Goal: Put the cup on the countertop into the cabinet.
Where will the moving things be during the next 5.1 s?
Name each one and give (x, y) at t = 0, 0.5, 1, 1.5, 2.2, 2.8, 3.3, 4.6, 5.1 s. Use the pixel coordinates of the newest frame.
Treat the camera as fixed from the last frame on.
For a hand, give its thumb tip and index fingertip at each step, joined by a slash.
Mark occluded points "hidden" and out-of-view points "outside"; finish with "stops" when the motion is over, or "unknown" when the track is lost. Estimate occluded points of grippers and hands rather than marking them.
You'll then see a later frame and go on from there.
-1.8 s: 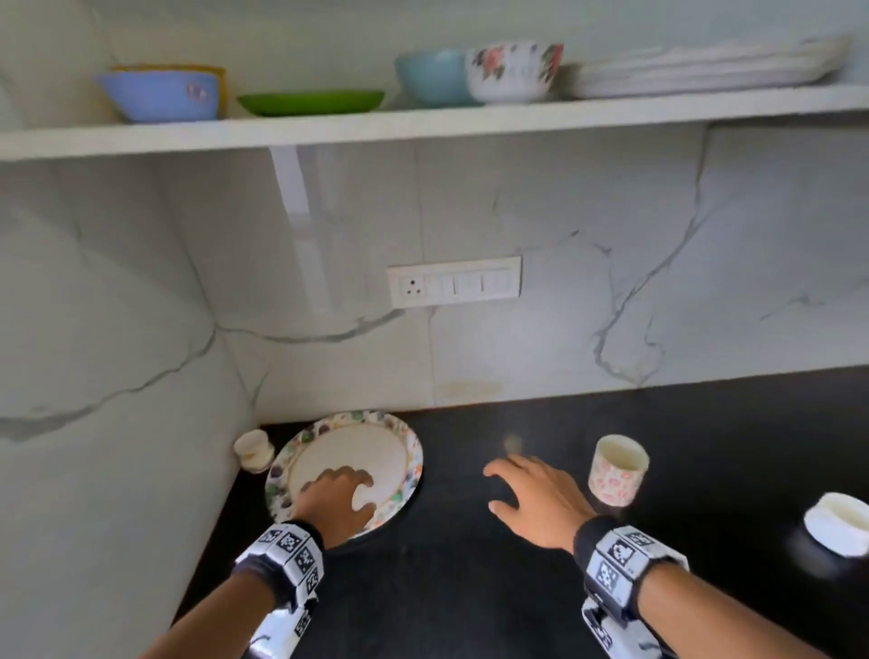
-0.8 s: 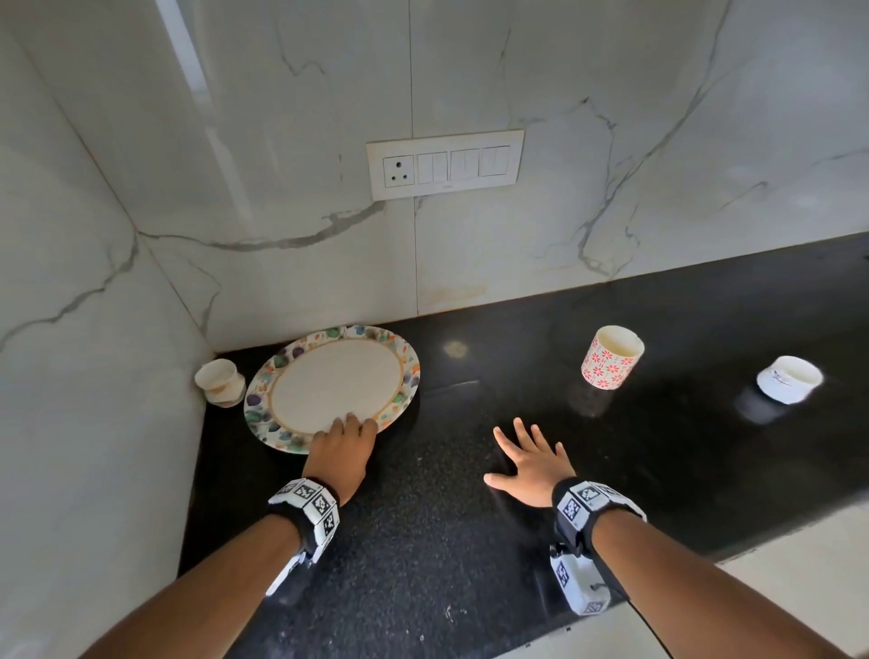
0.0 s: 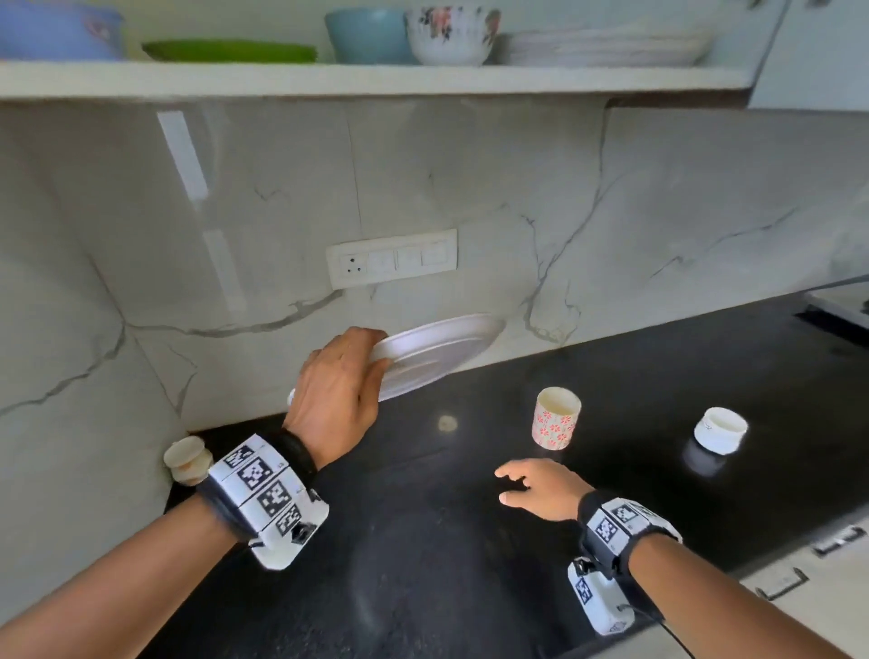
large plate with patterned rim: (414, 356) (822, 21) outside outside (670, 5) outside stops
mug with red flower pattern: (555, 417) (555, 417) (555, 417) (555, 417) (555, 417) (555, 417) (555, 417) (559, 420) (597, 393)
left hand: (385, 361)/(383, 344) outside outside outside (658, 43)/(640, 33) (645, 109)/(655, 59) (562, 322)/(556, 299) (498, 503)/(486, 445) (536, 472)/(515, 436)
right hand: (501, 497)/(496, 475) (630, 350)/(622, 340) (737, 112)/(729, 96) (707, 73)/(705, 70) (705, 89)/(705, 71) (705, 95)/(705, 73) (630, 264)/(631, 223) (554, 435)/(565, 393) (593, 410)/(606, 352)

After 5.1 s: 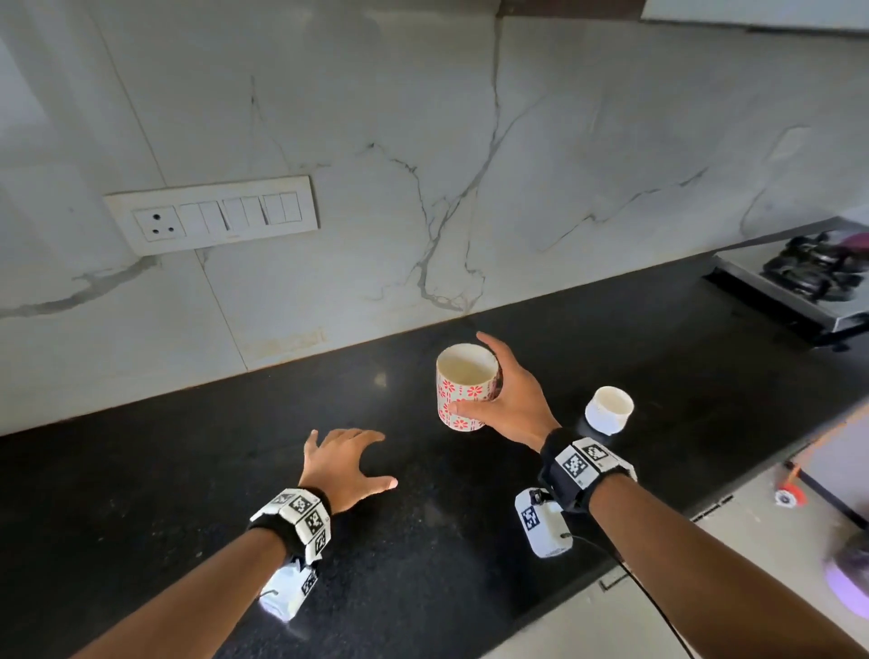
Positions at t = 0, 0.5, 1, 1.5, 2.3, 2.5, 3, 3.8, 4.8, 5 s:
mug with red flower pattern: (466, 387) (641, 158) hidden hidden hidden hidden hidden hidden hidden hidden
left hand: (396, 479)/(382, 433) (399, 220)/(392, 204) unknown
right hand: (455, 410)/(478, 338) (498, 226)/(557, 123) unknown

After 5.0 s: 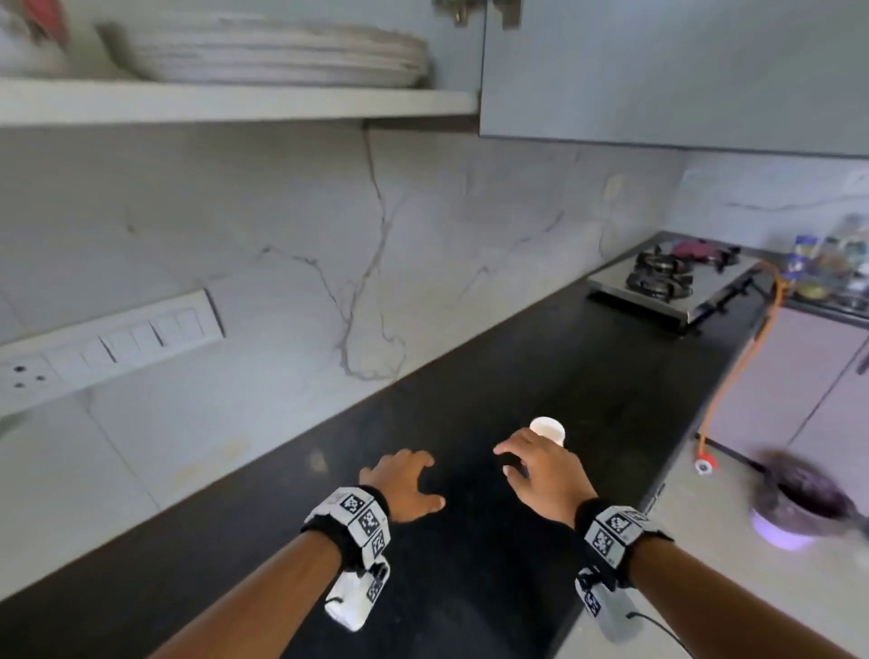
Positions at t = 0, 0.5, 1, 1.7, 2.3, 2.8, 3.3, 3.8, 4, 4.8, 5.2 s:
small white cup: (547, 431) (547, 431) (549, 436) (483, 452) (331, 213) outside hidden outside outside outside outside
left hand: (444, 499)/(432, 458) (421, 591)/(407, 516) (423, 591)/(405, 522) (379, 560)/(383, 559) (8, 284)/(36, 276) unknown
right hand: (507, 469)/(496, 453) (551, 460)/(572, 412) (539, 458)/(549, 421) (471, 479)/(486, 429) (309, 278)/(354, 161) outside unknown

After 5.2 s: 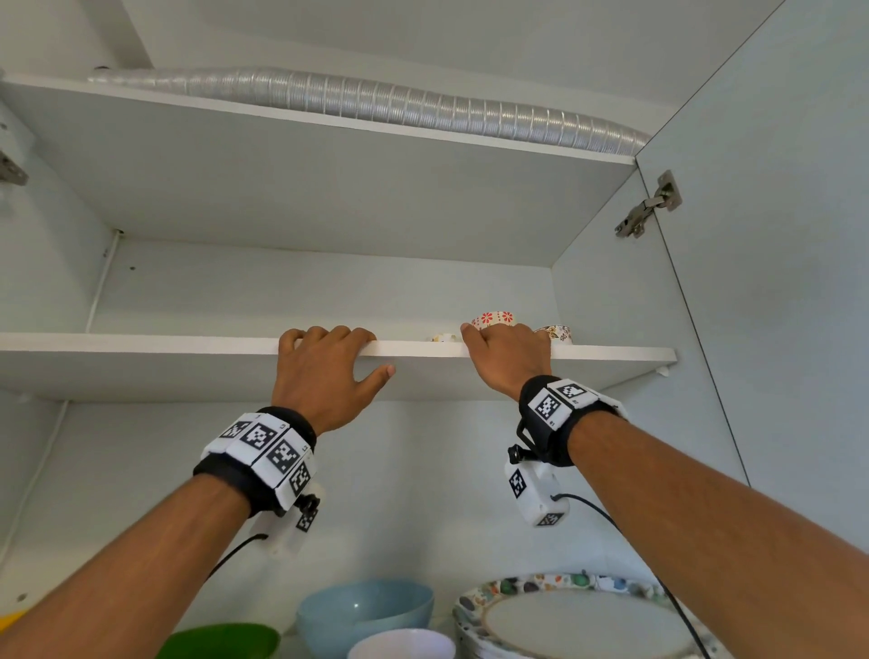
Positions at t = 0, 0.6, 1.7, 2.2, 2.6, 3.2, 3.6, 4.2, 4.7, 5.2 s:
small white cup with orange pattern: outside outside outside outside outside outside outside outside (415, 585) (378, 343)
left hand: (390, 365)/(369, 347) (349, 477)/(352, 440) unknown
right hand: (473, 324)/(483, 361) (450, 451)/(455, 422) unknown

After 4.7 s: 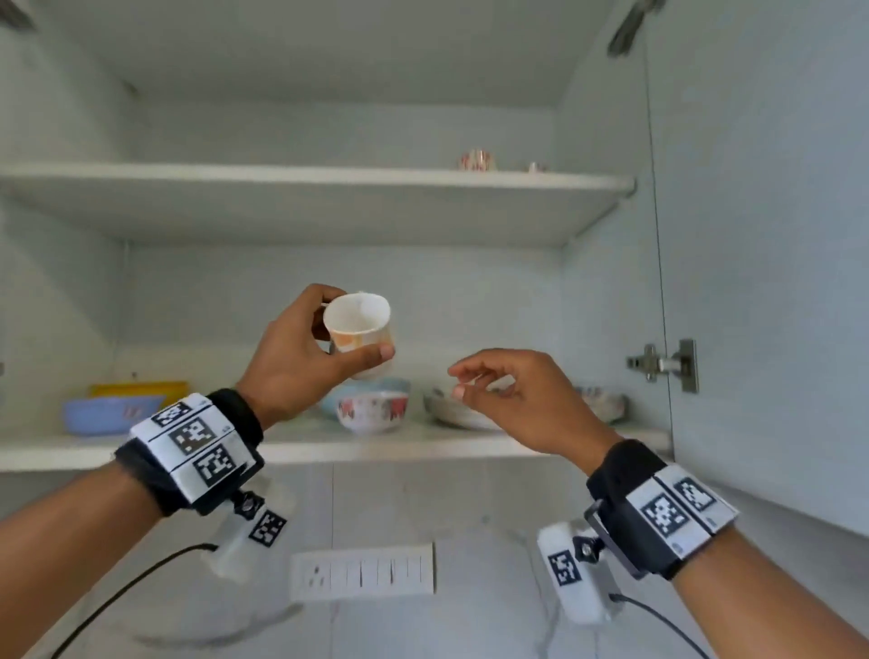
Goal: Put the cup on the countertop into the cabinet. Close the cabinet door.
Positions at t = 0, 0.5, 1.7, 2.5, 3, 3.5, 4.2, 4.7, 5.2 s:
small white cup with orange pattern: (358, 327) (346, 171) (382, 153) (382, 172) stops
right-hinged cabinet door: (767, 258) (767, 258) (767, 258) (767, 258) (767, 258) (767, 258) (767, 258) (767, 258) (621, 234)
left hand: (391, 352)/(354, 309) (374, 180)/(342, 143) (406, 145)/(392, 130) (387, 160)/(374, 169) (123, 203)/(106, 179) outside unknown
right hand: (456, 390)/(449, 378) (470, 219)/(479, 166) (486, 212)/(499, 178) (492, 221)/(500, 170) (485, 296)/(484, 250) (709, 416)/(696, 339) unknown

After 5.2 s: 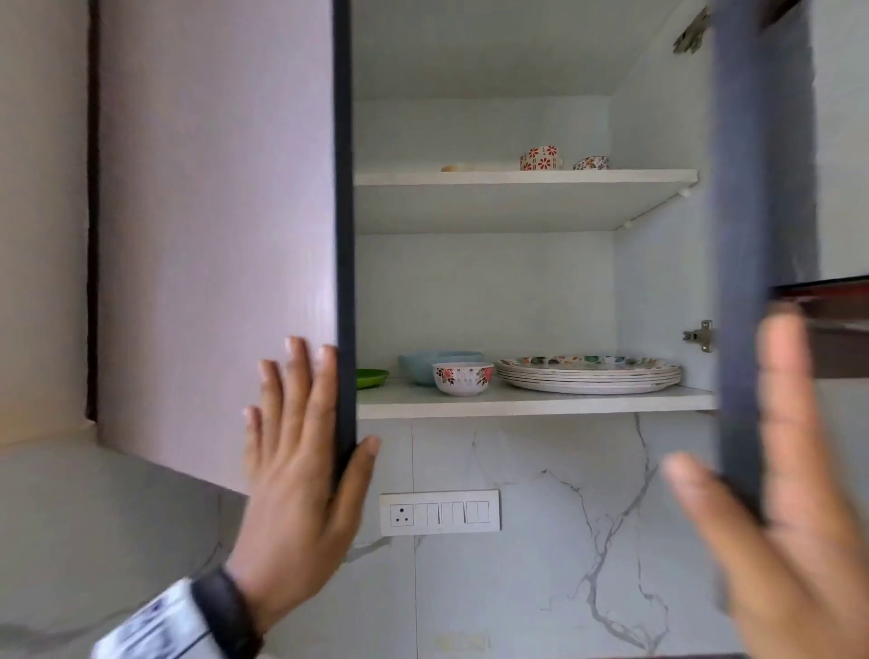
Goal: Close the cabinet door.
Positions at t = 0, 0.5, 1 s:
left-hinged cabinet door: (140, 232) (255, 226) (263, 239)
right-hinged cabinet door: (684, 221) (595, 221) (588, 229)

